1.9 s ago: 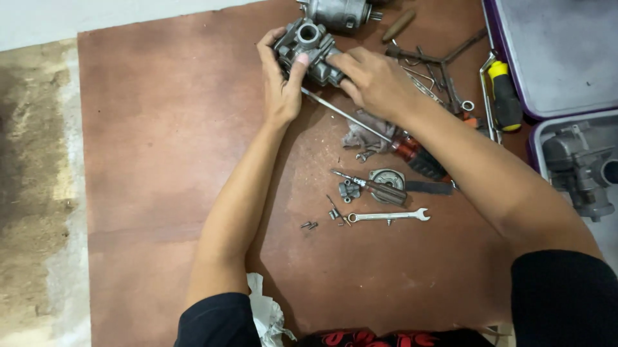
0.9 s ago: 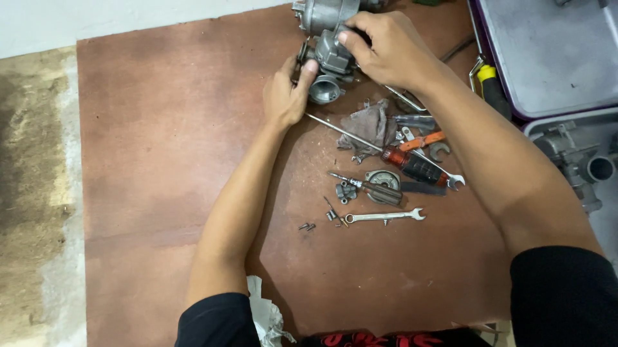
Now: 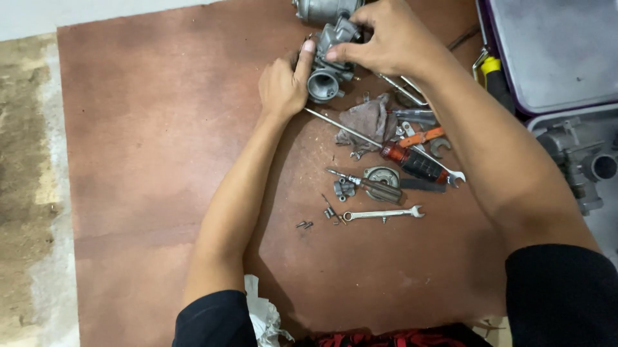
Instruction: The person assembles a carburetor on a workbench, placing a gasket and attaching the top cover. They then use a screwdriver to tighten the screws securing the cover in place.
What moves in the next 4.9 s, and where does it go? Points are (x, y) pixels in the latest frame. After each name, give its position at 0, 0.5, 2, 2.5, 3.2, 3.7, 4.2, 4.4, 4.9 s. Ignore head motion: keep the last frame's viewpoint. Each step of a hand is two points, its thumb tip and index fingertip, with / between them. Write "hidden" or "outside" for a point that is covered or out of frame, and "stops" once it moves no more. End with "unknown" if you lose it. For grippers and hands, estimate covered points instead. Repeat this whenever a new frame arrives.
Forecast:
grey metal carburetor: (329, 60) (330, 59) (336, 69) (334, 72) (322, 81) (325, 82) (336, 77) stops
left hand: (308, 46)/(304, 76) (306, 46)/(304, 68) (315, 59)/(312, 66) (306, 53)/(313, 69) (308, 55)/(312, 75) (310, 57)/(312, 70) (311, 57)/(306, 71) (310, 57)/(304, 79) (311, 59)/(306, 73)
right hand: (332, 57)/(352, 38) (329, 63)/(350, 48) (337, 212)/(335, 209) (324, 181)/(327, 181) (320, 68)/(323, 65) (323, 83)/(324, 81) (312, 216)/(316, 214) (320, 212)/(318, 209) (352, 178)/(344, 176)

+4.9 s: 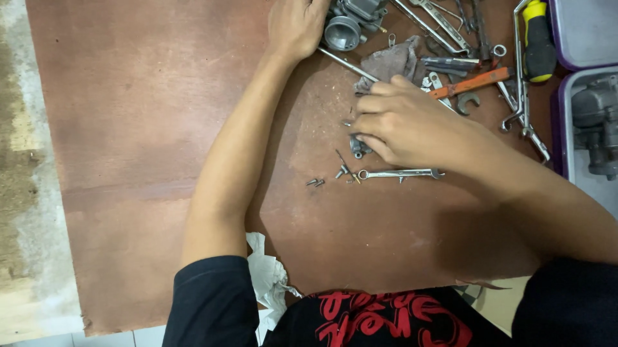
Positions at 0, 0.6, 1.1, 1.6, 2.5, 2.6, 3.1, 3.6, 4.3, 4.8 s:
left hand: outside/(317, 8) outside/(316, 16) outside/(321, 8) outside/(320, 22) outside/(329, 6) outside/(330, 6) outside/(326, 14) outside/(317, 8) outside/(318, 21) outside/(318, 21)
right hand: (363, 133)/(354, 131) (342, 177)/(344, 173) (327, 181)/(337, 183) (354, 154)/(345, 155) (377, 26)/(375, 20) (374, 5)/outside (354, 7)/outside (330, 176)/(328, 176) (403, 15)/(406, 4) (394, 7)/(394, 4)

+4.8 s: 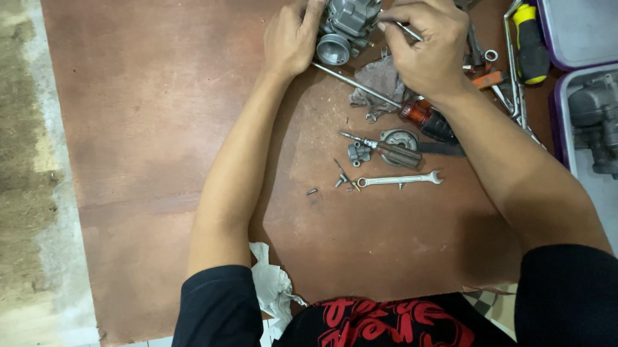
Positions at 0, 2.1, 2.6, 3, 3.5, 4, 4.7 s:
grey metal carburetor: (345, 27) (337, 25) (337, 32) (340, 24) (344, 21) (345, 19) (344, 13)
long screwdriver with red and black handle: (402, 108) (402, 108) (402, 108) (402, 108) (402, 108) (403, 105) (434, 35)
left hand: outside/(312, 35) outside/(320, 17) outside/(318, 19) outside/(319, 23) outside/(311, 22) outside/(316, 22) outside/(316, 20)
right hand: (382, 20)/(381, 17) outside unknown

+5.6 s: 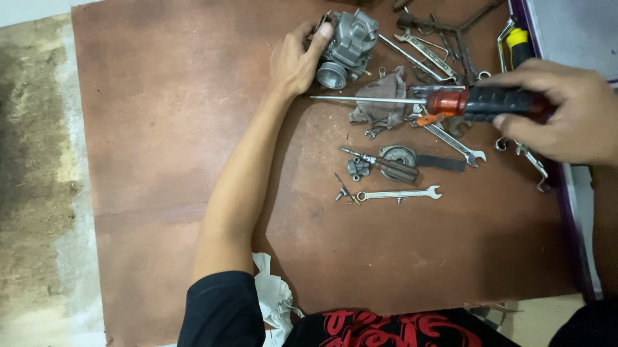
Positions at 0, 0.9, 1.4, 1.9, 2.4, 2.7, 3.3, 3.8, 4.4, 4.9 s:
grey metal carburetor: (345, 48) (310, 42) (290, 40) (296, 43) (313, 53) (319, 59) (326, 61) stops
long screwdriver with red and black handle: (429, 101) (422, 128) (430, 135) (471, 126) (478, 119) (477, 124) (469, 130) stops
left hand: (327, 31)/(321, 37) (292, 14)/(289, 43) (272, 18)/(274, 10) (286, 24)/(276, 5) (311, 37)/(292, 1) (326, 45)/(308, 9) (330, 47)/(313, 13) (332, 46)/(315, 15) (334, 47)/(314, 15) (344, 67)/(312, 27)
right hand: (509, 119)/(491, 83) (457, 155)/(449, 121) (449, 153)/(450, 125) (496, 150)/(500, 119) (497, 143)/(510, 116) (497, 150)/(510, 119) (488, 153)/(498, 125) (487, 153)/(495, 126) stops

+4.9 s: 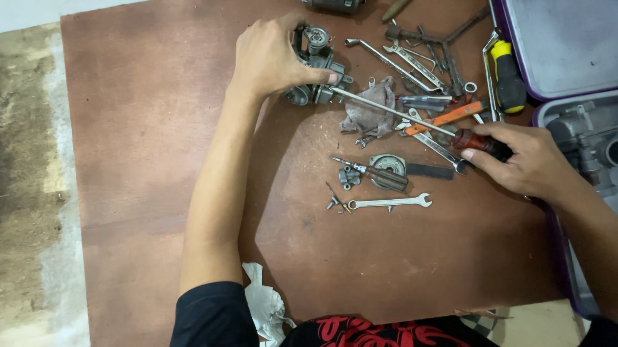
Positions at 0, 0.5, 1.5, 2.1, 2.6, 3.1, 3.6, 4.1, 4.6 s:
left hand: (333, 79)/(301, 40) (332, 78)/(302, 39) (331, 72)/(301, 38) (332, 75)/(300, 40) (331, 74)/(302, 34) (333, 75)/(300, 39) (343, 40)/(298, 41) (341, 38)/(295, 42) (335, 33)/(288, 49)
right hand: (472, 155)/(478, 130) (474, 155)/(480, 131) (479, 157)/(482, 133) (478, 157)/(483, 133) (483, 159)/(487, 134) (481, 155)/(488, 131) (479, 159)/(485, 136) (481, 171)/(496, 128) (495, 156)/(494, 124)

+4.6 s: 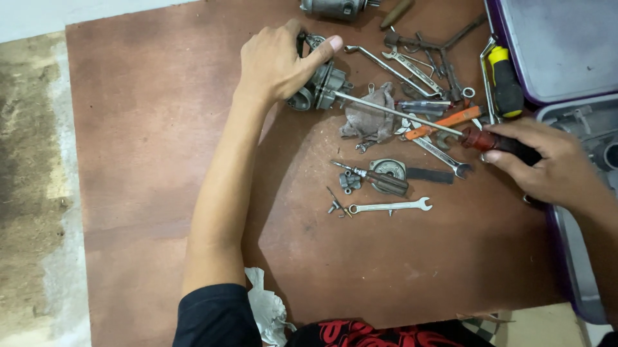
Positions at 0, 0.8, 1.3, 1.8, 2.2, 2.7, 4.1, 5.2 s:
long screwdriver with red and black handle: (462, 134) (459, 136) (454, 142) (453, 145) (455, 143) (453, 144) (457, 139) (454, 145)
left hand: (337, 42)/(291, 57) (327, 35)/(292, 55) (325, 33)/(294, 48) (326, 32)/(294, 51) (326, 32)/(294, 52) (326, 37)/(296, 52) (322, 41)/(295, 53) (322, 42)/(296, 52)
right hand: (494, 160)/(492, 129) (495, 149)/(493, 132) (480, 173)/(480, 140) (482, 170)/(477, 142) (491, 164)/(487, 141) (482, 173)/(481, 142) (496, 164)/(498, 140) (491, 156)/(477, 143)

